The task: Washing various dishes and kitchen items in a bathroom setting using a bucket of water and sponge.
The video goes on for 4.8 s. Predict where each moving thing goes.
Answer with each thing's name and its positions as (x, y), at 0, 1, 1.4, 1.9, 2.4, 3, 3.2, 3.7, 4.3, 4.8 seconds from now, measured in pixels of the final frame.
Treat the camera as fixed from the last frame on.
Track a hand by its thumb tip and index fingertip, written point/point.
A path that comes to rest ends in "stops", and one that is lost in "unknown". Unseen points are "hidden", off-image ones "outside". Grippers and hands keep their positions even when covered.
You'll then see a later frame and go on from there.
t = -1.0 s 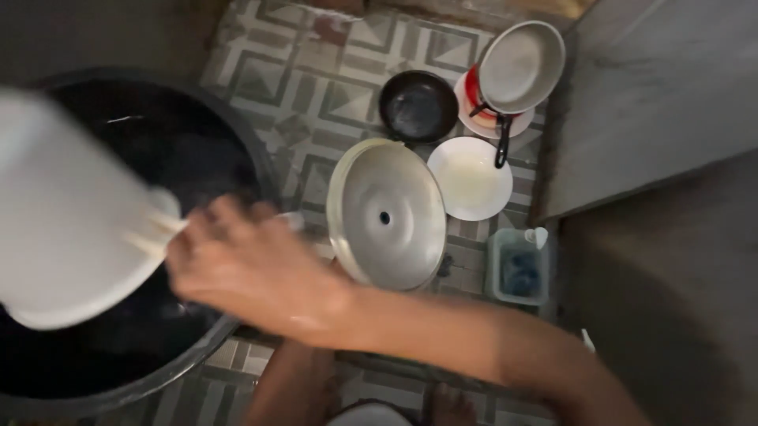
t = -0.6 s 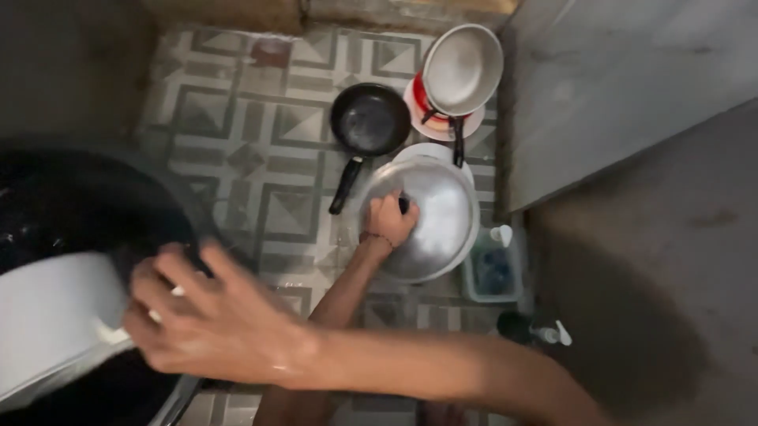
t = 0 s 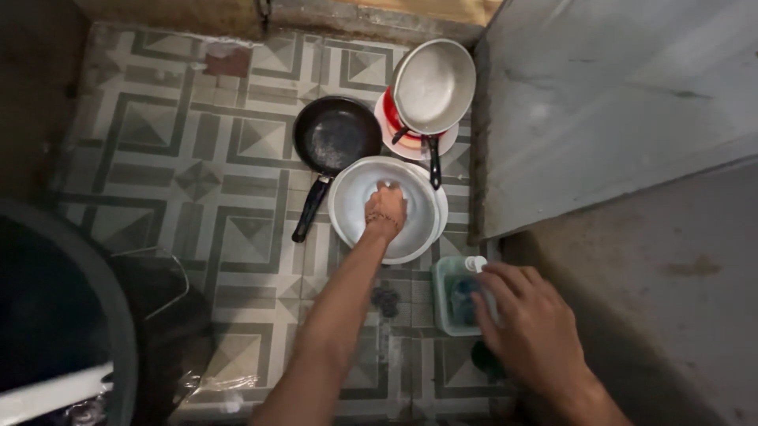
white plastic water dipper: (50, 396) outside outside outside (219, 243) (342, 316) (341, 305) (301, 305) (275, 285) (316, 277)
left hand: (403, 202)/(394, 195) (326, 249)/(328, 240) (313, 252)/(310, 243) (339, 282)/(333, 261) (314, 271)/(329, 275) (284, 276)/(300, 285) (309, 271)/(299, 277) (293, 310)/(298, 283) (308, 318)/(316, 291) (352, 318)/(354, 312)
right hand: (477, 299)/(479, 277) outside (16, 384)/(19, 364) (1, 313)/(90, 289) (296, 295)/(310, 286) (373, 356)/(386, 342) (378, 335)/(383, 333) (329, 303)/(322, 306) (301, 325)/(294, 313) (305, 300)/(308, 289)

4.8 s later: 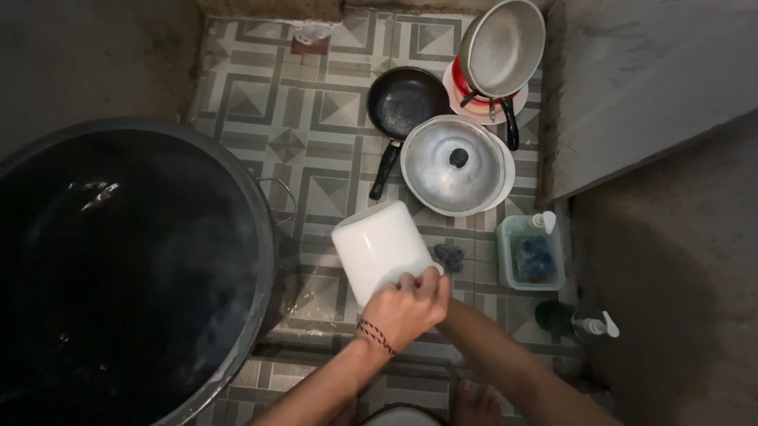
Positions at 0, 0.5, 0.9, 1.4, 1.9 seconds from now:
white plastic water dipper: (381, 252) (378, 238) (406, 247) (275, 189) (102, 318)
left hand: (422, 286)/(424, 280) (393, 239)/(406, 220) (387, 216)/(396, 202) (344, 230)/(359, 234) (391, 248)/(388, 258)
right hand: (368, 276)/(371, 266) (402, 274)/(397, 254) (446, 249)/(426, 282) (382, 267)/(351, 234) (220, 288)/(184, 271)

